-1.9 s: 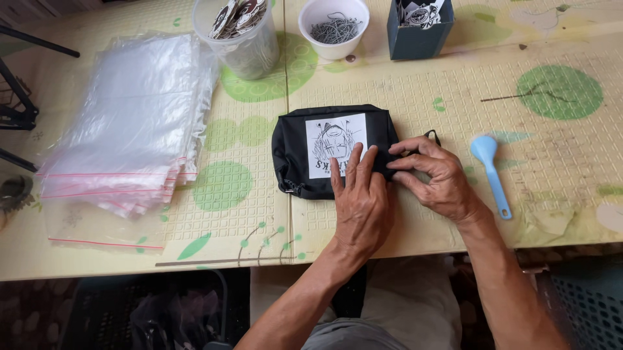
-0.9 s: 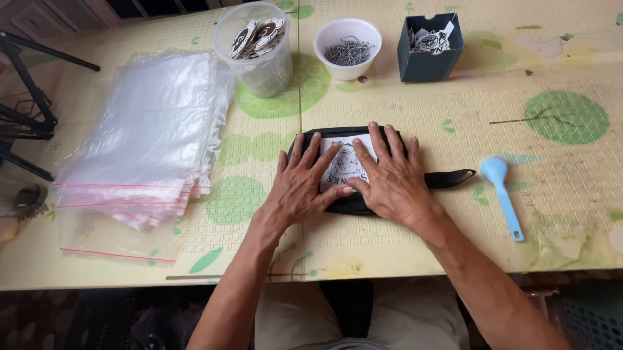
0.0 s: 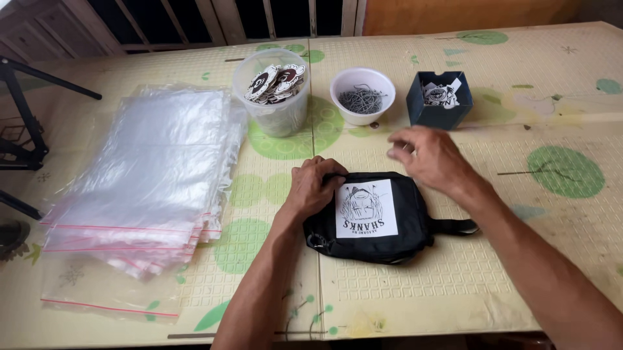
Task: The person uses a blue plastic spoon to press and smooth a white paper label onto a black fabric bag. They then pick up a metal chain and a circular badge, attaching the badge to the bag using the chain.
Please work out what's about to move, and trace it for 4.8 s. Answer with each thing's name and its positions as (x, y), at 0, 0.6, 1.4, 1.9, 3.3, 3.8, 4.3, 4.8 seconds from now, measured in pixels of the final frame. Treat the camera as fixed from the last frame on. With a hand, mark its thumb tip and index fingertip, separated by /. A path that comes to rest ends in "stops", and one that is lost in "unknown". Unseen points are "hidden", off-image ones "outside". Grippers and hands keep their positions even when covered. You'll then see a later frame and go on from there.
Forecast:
thin metal chain: hidden (357, 91) (368, 73) (352, 156) (351, 170) (354, 168) (358, 182) (381, 225)
left hand: (343, 180)/(346, 174) (344, 178)/(343, 165) (329, 151)/(329, 149) (344, 164)/(336, 155) (348, 165)/(336, 157) (353, 159)/(342, 156) (356, 172)/(344, 172) (385, 217)/(367, 213)
right hand: (389, 153)/(388, 144) (360, 89)/(355, 83) (367, 59)/(375, 50) (354, 145)/(359, 131) (354, 166)/(352, 166) (351, 166)/(355, 166) (357, 185)/(360, 182) (380, 226)/(381, 223)

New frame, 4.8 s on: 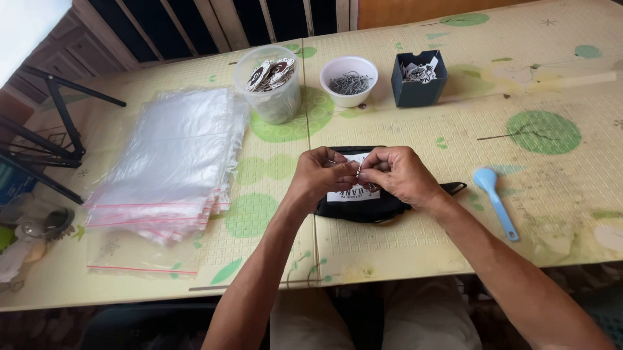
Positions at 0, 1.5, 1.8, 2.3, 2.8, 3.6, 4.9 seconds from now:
thin metal chain: (359, 172) (419, 193) (406, 197) (408, 194) (394, 205) (395, 192) (390, 201)
left hand: (360, 163)/(347, 164) (392, 208)/(389, 195) (390, 203)/(387, 193) (381, 202)/(386, 194) (386, 213)/(379, 202) (386, 212)/(382, 208) (380, 202)/(376, 191)
right hand: (359, 174)/(360, 171) (424, 193)/(424, 196) (411, 196)/(412, 201) (414, 194)/(413, 195) (398, 205)/(397, 208) (397, 191)/(401, 196) (395, 204)/(398, 207)

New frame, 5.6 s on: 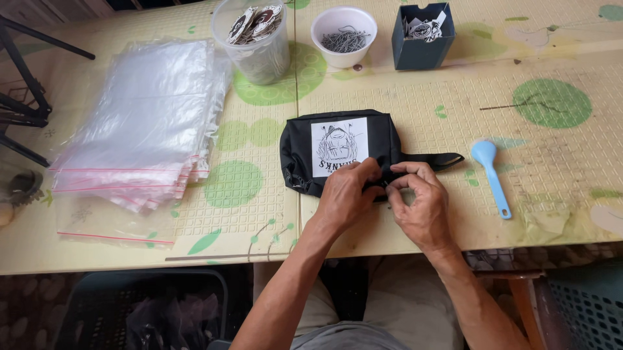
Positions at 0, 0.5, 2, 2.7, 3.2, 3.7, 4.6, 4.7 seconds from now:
left hand: (378, 191)/(376, 178) (374, 182)/(378, 177) stops
right hand: (391, 187)/(391, 191) (392, 184)/(393, 189) (390, 180)/(390, 184) (386, 181)/(387, 183) (390, 178)/(391, 183) (386, 180)/(388, 184) (379, 178)/(384, 184) (381, 179)/(384, 184)

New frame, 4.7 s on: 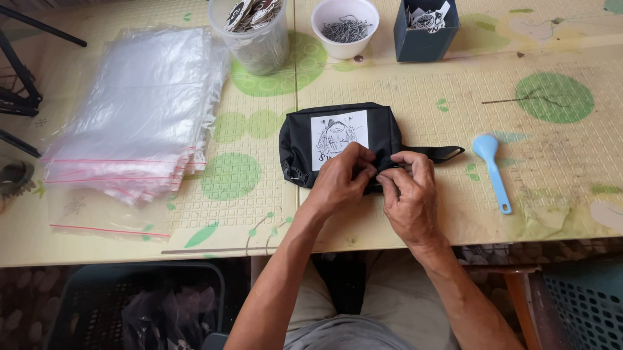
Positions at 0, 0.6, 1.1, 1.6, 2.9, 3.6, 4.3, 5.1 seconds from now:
left hand: (371, 174)/(373, 161) (367, 171)/(372, 161) (368, 169)/(371, 161) (364, 167)/(364, 159) (367, 163)/(364, 159) (256, 36)/(253, 29) outside (305, 118)/(308, 115)
right hand: (381, 172)/(385, 178) (384, 174)/(387, 178) (378, 171)/(376, 168) (374, 170)/(372, 167) (376, 170)/(374, 171) stops

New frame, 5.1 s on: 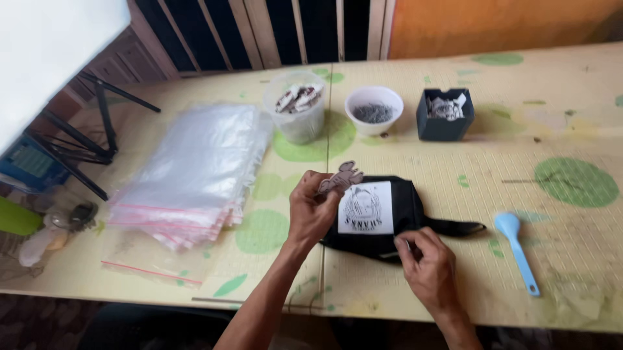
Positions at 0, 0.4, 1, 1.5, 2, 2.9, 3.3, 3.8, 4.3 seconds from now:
round brown and white badge: (340, 180) (382, 230) (386, 236) (387, 240) (389, 249) (390, 248) (390, 246) (390, 252) hidden
left hand: (338, 188)/(340, 186) (379, 233)/(383, 231) (382, 239)/(385, 238) (382, 244)/(387, 242) (393, 273)/(393, 253) (392, 240)/(394, 232) (391, 239)/(392, 232) (383, 245)/(392, 237) (384, 249)/(393, 233)
right hand: (399, 240)/(398, 242) (406, 239)/(405, 241) (407, 238)/(407, 239) (406, 237)/(407, 239) (406, 240)/(404, 240) (406, 243)/(402, 240) (409, 240)/(404, 237) (412, 237)/(409, 236) (411, 237)/(408, 233)

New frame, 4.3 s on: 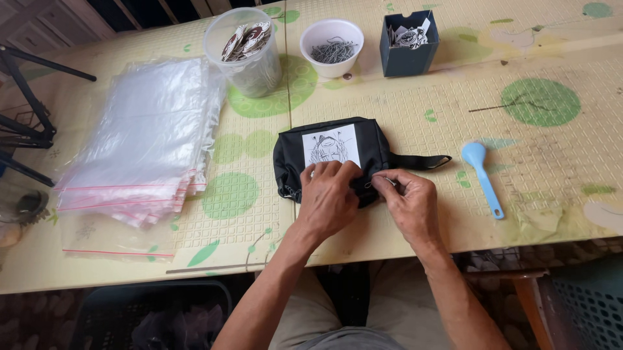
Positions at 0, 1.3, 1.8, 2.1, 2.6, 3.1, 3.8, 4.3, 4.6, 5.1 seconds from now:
round brown and white badge: hidden (343, 182) (345, 181) (325, 178) (325, 182) (326, 184) (333, 178) (329, 181) stops
left hand: (351, 195)/(358, 178) (362, 181)/(361, 168) (368, 184)/(368, 169) (381, 173)/(380, 158) (363, 198)/(362, 197) (370, 194)/(361, 193) (368, 196)/(368, 186) (358, 206)/(370, 187) (362, 202)/(369, 187) (363, 202)/(370, 188)
right hand: (375, 179)/(372, 175) (371, 183)/(371, 177) (375, 177)/(372, 175) (396, 175)/(390, 174) (386, 179)/(384, 181) (376, 173)/(375, 176) (376, 182)/(379, 184) (383, 184)/(380, 183) (385, 183)/(384, 189) (381, 186)/(383, 188)

